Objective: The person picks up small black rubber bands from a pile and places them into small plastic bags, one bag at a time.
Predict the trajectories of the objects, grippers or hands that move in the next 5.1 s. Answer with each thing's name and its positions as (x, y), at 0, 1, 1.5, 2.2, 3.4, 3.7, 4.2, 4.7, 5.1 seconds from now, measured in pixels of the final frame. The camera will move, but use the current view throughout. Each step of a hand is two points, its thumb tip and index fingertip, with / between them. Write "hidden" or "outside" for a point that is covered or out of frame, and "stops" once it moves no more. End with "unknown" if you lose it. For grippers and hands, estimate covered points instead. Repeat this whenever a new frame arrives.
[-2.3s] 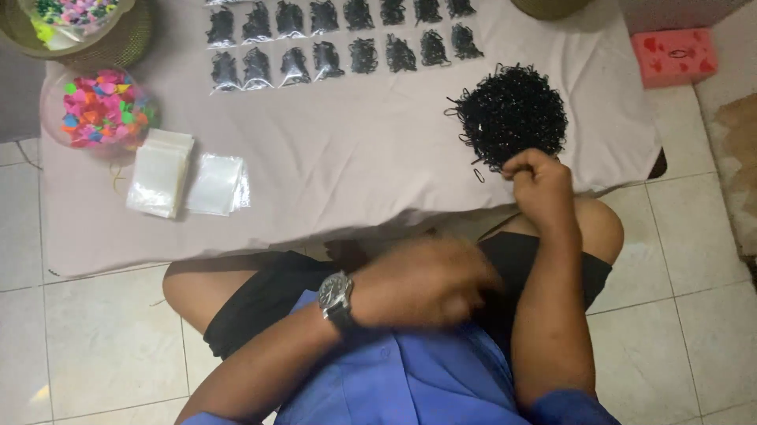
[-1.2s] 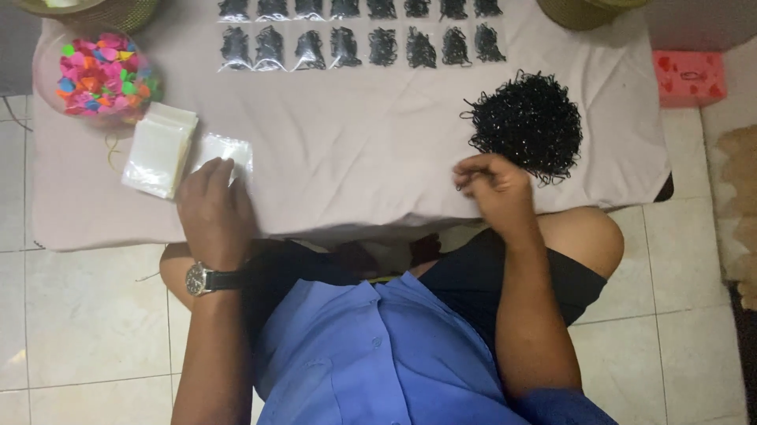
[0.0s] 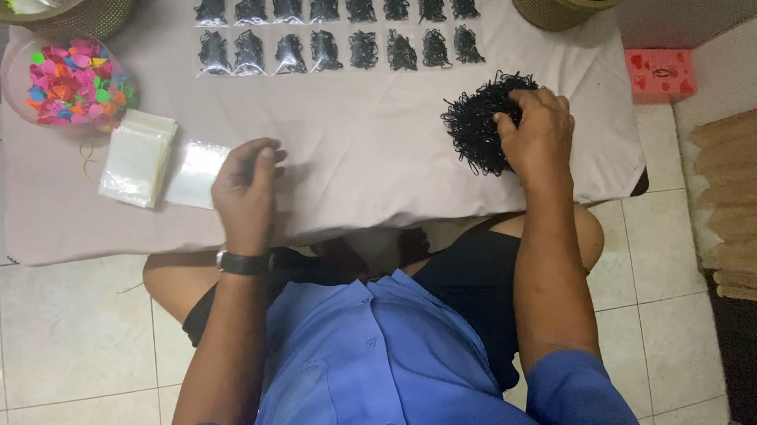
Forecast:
small clear plastic bag: (274, 159) (297, 155) (301, 155) (304, 155) (303, 156) (303, 158) (305, 159) (350, 166) (368, 181)
left hand: (268, 153)/(270, 143) (288, 151)/(291, 144) (291, 152)/(294, 145) (294, 153)/(294, 146) (293, 154)/(295, 146) (295, 155)/(297, 148) (296, 156)/(297, 148) (345, 142)/(343, 135) (362, 167)/(356, 158)
right hand: (502, 114)/(511, 96) (509, 109)/(513, 101) (481, 136)/(489, 122) (529, 142)/(534, 127) (492, 135)/(493, 126) (455, 155)/(456, 153) (477, 141)/(482, 132) (355, 169)/(354, 159) (379, 171)/(379, 178)

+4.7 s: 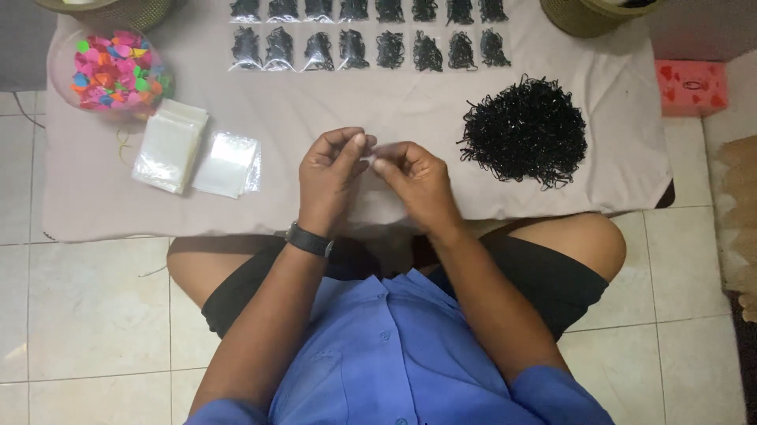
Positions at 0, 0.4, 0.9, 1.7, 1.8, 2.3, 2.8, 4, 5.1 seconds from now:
small clear plastic bag: (368, 159) (384, 175) (381, 181) (383, 186) (383, 187) (381, 183) (385, 175) (394, 170) (386, 115)
left hand: (364, 136)/(362, 130) (379, 161)/(373, 153) (389, 164)/(356, 124) (382, 187)/(374, 137) (384, 187)/(377, 139) (378, 177)/(370, 134) (375, 175)/(377, 156) (398, 179)/(408, 139) (393, 123)/(379, 83)
right hand: (372, 163)/(372, 153) (395, 166)/(395, 173) (389, 167)/(397, 143) (386, 180)/(391, 182) (388, 179)/(392, 184) (383, 190)/(387, 178) (405, 160)/(404, 172) (389, 174)/(387, 153) (450, 99)/(450, 100)

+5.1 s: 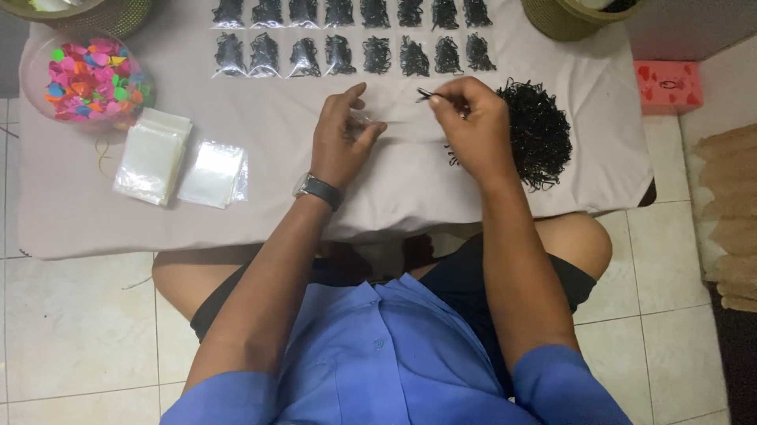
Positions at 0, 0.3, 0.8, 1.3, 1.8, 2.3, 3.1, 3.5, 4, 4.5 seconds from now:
pinch of black rubber bands: (426, 94) (387, 100) (363, 116) (357, 115) (365, 119) hidden hidden hidden hidden hidden
pinch of black rubber bands: hidden hidden hidden hidden (411, 89) (385, 99) (377, 106) (377, 110) (373, 111) hidden
pinch of black rubber bands: hidden hidden hidden hidden hidden hidden hidden (397, 91) (375, 86) (370, 112)
right hand: (435, 100)/(436, 101) (400, 96)/(397, 94) (418, 87)/(413, 77) (477, 116)/(476, 111) (422, 77)/(420, 76) (398, 90)/(392, 81) (484, 122)/(485, 119) (404, 91)/(396, 85) (381, 87)/(375, 85) (378, 105)/(382, 95)

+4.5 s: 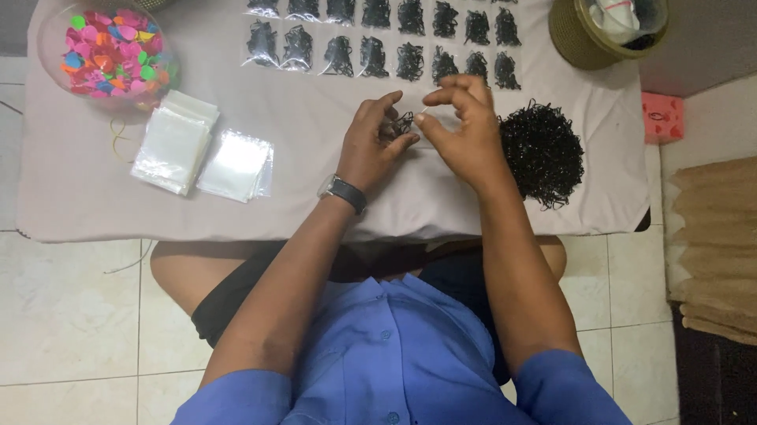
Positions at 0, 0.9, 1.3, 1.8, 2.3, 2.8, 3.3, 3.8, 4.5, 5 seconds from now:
right hand: (420, 117)/(425, 107) (466, 126)/(466, 115) (426, 116)/(426, 116) (445, 111)/(439, 109) (520, 179)/(514, 165) (515, 148)/(515, 149) (490, 152)/(490, 147) (466, 102)/(463, 96) (491, 147)/(497, 138) (501, 144)/(503, 139)

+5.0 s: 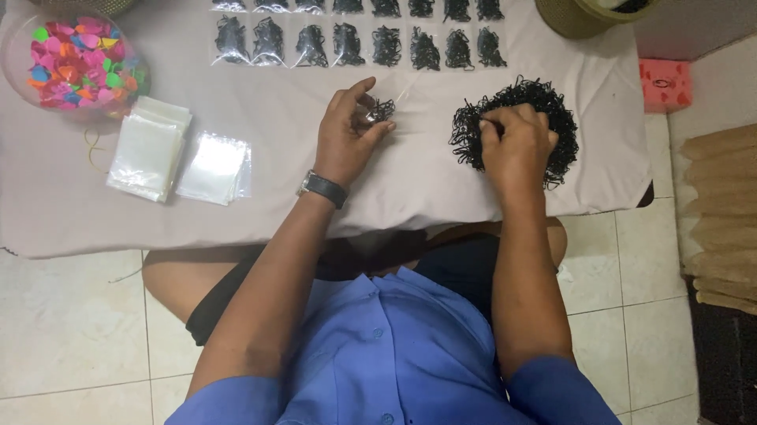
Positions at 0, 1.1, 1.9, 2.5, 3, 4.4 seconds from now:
pinch of black rubber bands: hidden hidden (465, 113) (399, 85) (396, 82) hidden
right hand: (486, 126)/(487, 121) (401, 77)/(398, 82) (471, 121)/(472, 119) (412, 85)/(403, 79) (426, 76)/(417, 67) (403, 118)/(412, 100)

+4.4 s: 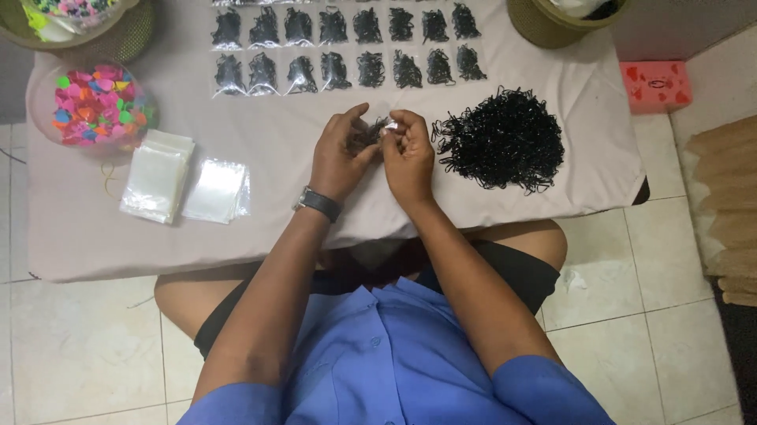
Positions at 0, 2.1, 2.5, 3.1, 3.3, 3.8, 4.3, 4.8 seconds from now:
small clear plastic bag: (375, 132) (365, 144) (375, 157) (386, 162) stops
right hand: (388, 133)/(394, 115) (383, 136)/(387, 132) (388, 156)/(392, 146) (396, 168)/(395, 157) (391, 172)/(388, 160) (400, 163)/(399, 148) (403, 160)/(402, 146) (400, 160)/(395, 150)

